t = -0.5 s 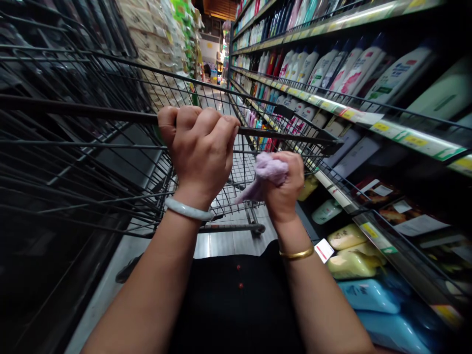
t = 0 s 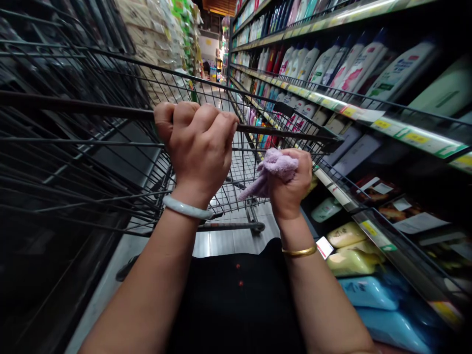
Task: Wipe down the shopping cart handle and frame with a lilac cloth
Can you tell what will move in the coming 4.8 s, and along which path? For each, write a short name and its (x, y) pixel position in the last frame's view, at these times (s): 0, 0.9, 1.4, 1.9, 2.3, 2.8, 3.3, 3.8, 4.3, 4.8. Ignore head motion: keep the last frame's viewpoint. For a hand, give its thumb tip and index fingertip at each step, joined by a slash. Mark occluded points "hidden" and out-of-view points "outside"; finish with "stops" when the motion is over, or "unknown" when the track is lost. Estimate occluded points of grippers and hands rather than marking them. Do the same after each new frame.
lilac cloth: (277, 168) (261, 163) (248, 148) (248, 161) (235, 178) (246, 178) (252, 176) (260, 174) (263, 173) (254, 178)
right hand: (268, 163)/(275, 158) (254, 159)/(260, 153) (251, 142)/(256, 133) (248, 156)/(248, 146) (234, 178)/(231, 168) (246, 177)/(244, 168) (252, 176)/(251, 167) (260, 176)/(259, 164) (262, 176)/(262, 164) (254, 179)/(252, 168)

